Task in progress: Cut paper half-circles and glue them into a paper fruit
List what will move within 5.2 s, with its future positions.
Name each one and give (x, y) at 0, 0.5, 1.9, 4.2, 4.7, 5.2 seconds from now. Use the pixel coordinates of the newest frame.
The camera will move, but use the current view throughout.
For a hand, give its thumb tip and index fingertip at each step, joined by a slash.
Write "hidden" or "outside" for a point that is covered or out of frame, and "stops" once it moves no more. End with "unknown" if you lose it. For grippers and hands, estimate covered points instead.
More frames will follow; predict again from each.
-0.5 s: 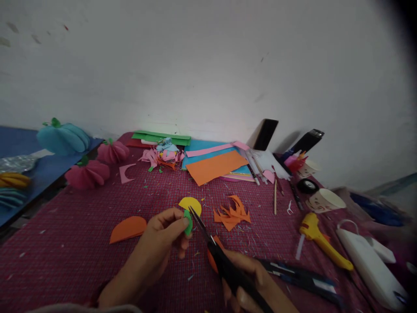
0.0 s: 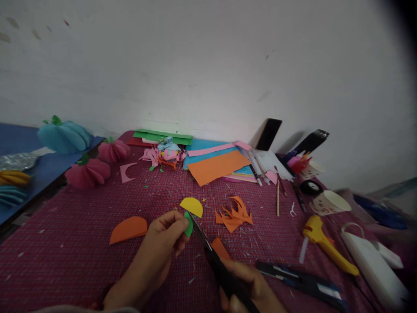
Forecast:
black scissors: (220, 270) (219, 268) hidden hidden hidden (237, 266)
small green paper leaf: (188, 224) (189, 225) (187, 225) (186, 214) (190, 218) (188, 227)
left hand: (191, 220)/(183, 233) (192, 220)/(183, 233) (190, 220)/(179, 232) (192, 217)/(183, 220) (195, 222)/(191, 228) (195, 230)/(189, 237)
right hand: outside/(203, 271) (227, 306)/(206, 266) unknown

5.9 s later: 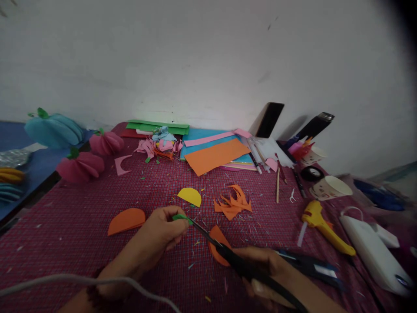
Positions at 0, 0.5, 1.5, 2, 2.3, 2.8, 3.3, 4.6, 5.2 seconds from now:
black scissors: (235, 260) (234, 261) (233, 263) (250, 245) (257, 188) (263, 186) stops
small green paper leaf: (182, 218) (182, 219) (184, 217) (181, 210) (181, 205) (186, 226) (193, 221) (194, 212) (131, 190)
left hand: (190, 224)/(182, 229) (189, 224)/(183, 228) (192, 222)/(188, 229) (188, 212)/(183, 220) (188, 207)/(185, 217) (199, 228)/(191, 239) (202, 225)/(205, 211) (195, 214)/(192, 218) (136, 194)/(127, 194)
right hand: (250, 292)/(224, 259) (245, 292)/(223, 258) (236, 293)/(220, 261) (250, 263)/(235, 232) (265, 197)/(258, 185) (199, 234)/(200, 240) (215, 221)/(209, 218) (200, 220)/(203, 223) (235, 231)/(232, 236)

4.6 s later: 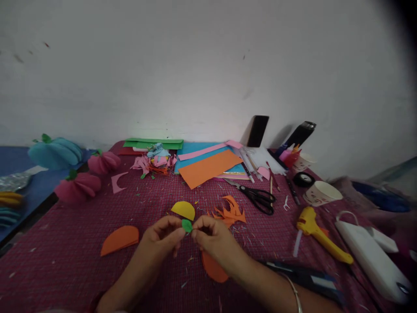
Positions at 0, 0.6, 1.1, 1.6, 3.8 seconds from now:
small green paper leaf: (187, 226) (125, 207) (118, 221) stops
pile of pink and blue paper scraps: (155, 161) (155, 161) (155, 161) (159, 157) (138, 164)
left hand: (185, 228)/(183, 233) (129, 211)/(121, 212) (132, 170)/(126, 176) (162, 156)/(157, 145) (117, 142)/(112, 139)
right hand: (191, 234)/(194, 236) (225, 244)/(223, 249) (234, 233)/(232, 242) (232, 238)/(230, 246) (233, 242)/(228, 248)

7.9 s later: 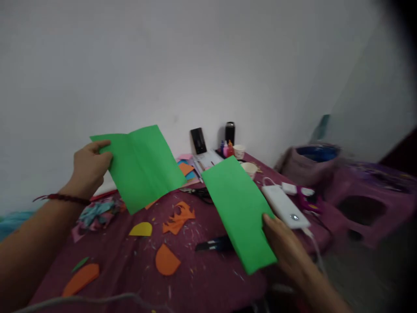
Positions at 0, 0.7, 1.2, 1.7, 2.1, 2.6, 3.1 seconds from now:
notched green paper sheet: (238, 211) (209, 214) (212, 206) (166, 208) (130, 218) (87, 230) (110, 236)
folded green paper sheet: (140, 165) (117, 181) (86, 201) stops
right hand: (259, 216)/(253, 215) (229, 211)/(225, 217) (239, 208)/(229, 210) (240, 224)/(229, 221) (237, 240)/(228, 230) (235, 247)/(227, 237) (202, 202)/(202, 195)

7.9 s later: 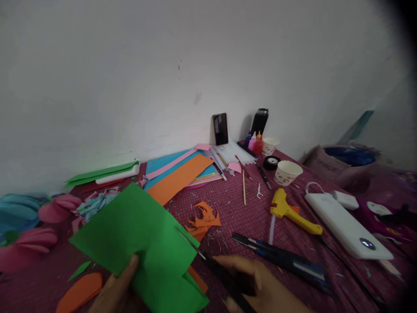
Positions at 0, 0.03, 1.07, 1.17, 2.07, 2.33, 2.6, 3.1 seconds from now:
black scissors: (220, 273) (220, 273) (219, 273) (222, 278) (240, 303) (242, 306) (239, 310) outside
notched green paper sheet: hidden hidden hidden hidden (143, 277) (142, 281) (143, 285) (143, 298)
right hand: outside/(206, 267) outside/(206, 267) outside/(206, 269) outside/(210, 277) outside/(234, 307) outside/(238, 302) outside outside

